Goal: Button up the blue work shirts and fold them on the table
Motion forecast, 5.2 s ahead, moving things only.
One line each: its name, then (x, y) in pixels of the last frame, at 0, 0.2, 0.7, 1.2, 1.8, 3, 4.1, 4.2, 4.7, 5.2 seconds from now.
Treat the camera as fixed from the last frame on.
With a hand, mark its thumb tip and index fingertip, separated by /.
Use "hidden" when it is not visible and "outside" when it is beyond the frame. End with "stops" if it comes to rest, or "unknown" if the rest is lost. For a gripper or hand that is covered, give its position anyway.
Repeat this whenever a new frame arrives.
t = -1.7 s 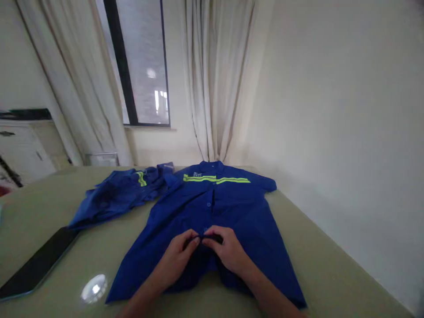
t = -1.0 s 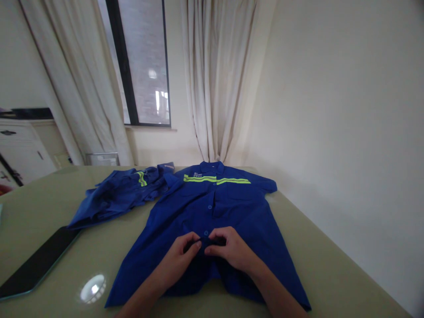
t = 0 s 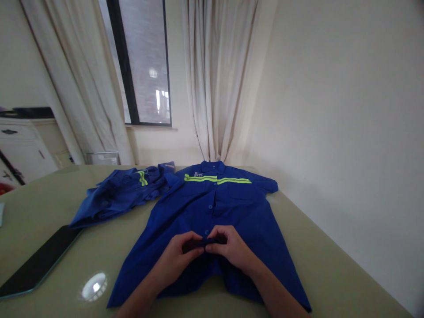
left hand: (205, 248)/(205, 244) (207, 251)/(207, 245) (203, 250)/(203, 238) (205, 247)/(205, 251) (206, 251)/(206, 249) (206, 254)/(212, 250) (204, 238)/(206, 237) (204, 236)/(208, 236) (205, 239)/(213, 239) (204, 244)/(210, 241)
right hand: (204, 251)/(208, 242) (206, 249)/(208, 244) (209, 246)/(207, 240) (206, 241)/(210, 240) (211, 246)/(214, 248) (216, 249)/(214, 237) (216, 230)/(220, 220) (215, 231)/(219, 220) (217, 231)/(218, 225) (211, 249)/(217, 240)

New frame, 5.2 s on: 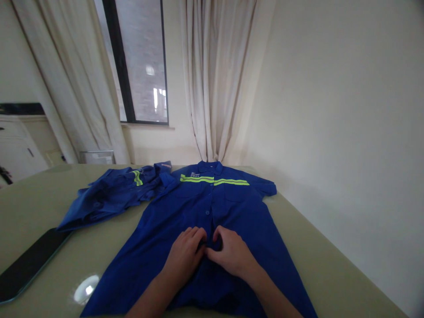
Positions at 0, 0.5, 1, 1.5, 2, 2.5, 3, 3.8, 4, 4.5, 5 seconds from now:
blue work shirt with reflective stripe: (208, 227) (209, 226) (209, 226) (209, 226) (208, 227) (208, 228) (209, 229) (213, 243) stops
left hand: (200, 245)/(206, 243) (202, 239)/(207, 243) (202, 241)/(209, 242) (202, 236)/(207, 238) (201, 237)/(207, 238) (203, 234)/(208, 234) (203, 238)/(210, 237) (211, 273)/(218, 246) (208, 258)/(215, 251) (207, 233)/(211, 234) (209, 231)/(214, 233)
right hand: (207, 251)/(214, 242) (213, 241)/(213, 242) (211, 240)/(210, 245) (210, 241)/(208, 247) (210, 233)/(208, 245) (211, 238)/(207, 238) (210, 235)/(211, 237) (213, 232)/(218, 232) (223, 232)/(221, 233) (215, 233)/(222, 231) (223, 229)/(219, 227)

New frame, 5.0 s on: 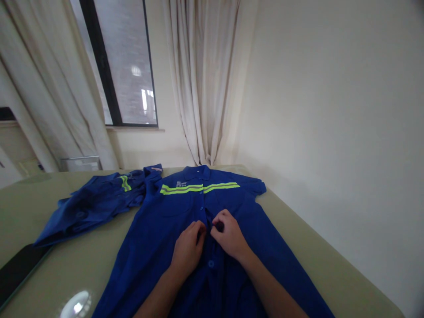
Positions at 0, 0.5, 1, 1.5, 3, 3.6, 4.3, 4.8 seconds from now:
blue work shirt with reflective stripe: (208, 244) (208, 244) (208, 246) (209, 244) (208, 253) stops
left hand: (202, 232)/(207, 234) (201, 232)/(206, 232) (205, 227)/(205, 233) (203, 229)/(206, 232) (201, 225)/(202, 226) stops
right hand: (215, 229)/(212, 227) (211, 229)/(206, 229) (210, 230)/(207, 231) (213, 228)/(208, 226) (213, 222)/(212, 221) (210, 224)/(205, 221) (210, 223)/(207, 224) (208, 222)/(204, 224)

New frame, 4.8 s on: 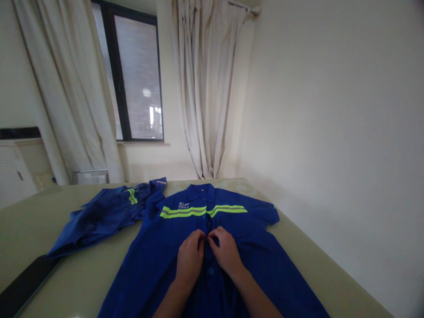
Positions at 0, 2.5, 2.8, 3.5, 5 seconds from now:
blue work shirt with reflective stripe: (211, 271) (213, 291) (211, 288) (215, 285) (214, 283)
right hand: (210, 237)/(206, 239) (215, 228)/(212, 221) (223, 230)/(217, 225) (214, 228)/(213, 228) (210, 230)/(206, 230)

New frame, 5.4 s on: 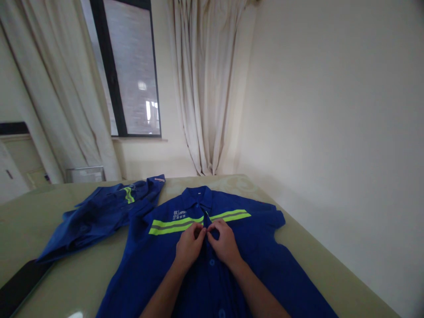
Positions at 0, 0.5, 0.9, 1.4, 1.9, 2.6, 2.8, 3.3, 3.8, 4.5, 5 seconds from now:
left hand: (204, 229)/(204, 231) (203, 228)/(204, 229) (202, 229)/(203, 226) (204, 232)/(208, 232) (204, 236)/(205, 224) (201, 223)/(202, 220) (200, 223)/(201, 221) (200, 220)/(201, 220) (201, 222)/(203, 222) (202, 221)/(203, 222) (197, 219)/(200, 214)
right hand: (210, 233)/(207, 232) (209, 232)/(207, 232) (210, 231)/(208, 231) (212, 229)/(209, 230) (213, 226)/(211, 226) (214, 218)/(212, 217) (212, 222)/(207, 215) (208, 221)/(204, 218) (208, 219)/(203, 219) (209, 220)/(207, 220) (212, 216)/(209, 215)

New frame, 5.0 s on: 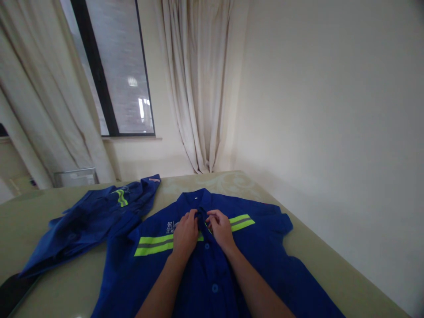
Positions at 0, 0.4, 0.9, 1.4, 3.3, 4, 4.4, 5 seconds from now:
blue work shirt with reflective stripe: (215, 288) (205, 275) (205, 271) (217, 294) (217, 290) (226, 287) (227, 283) (222, 280)
left hand: (195, 219)/(198, 213) (191, 211)/(194, 206) (199, 227)/(201, 218) unknown
right hand: (210, 215)/(207, 214) (201, 261)/(197, 246) (192, 298)/(184, 277) (199, 263)/(202, 265) (207, 250)/(205, 238) (208, 247)/(203, 238) (209, 242)/(203, 238) (176, 222)/(178, 218)

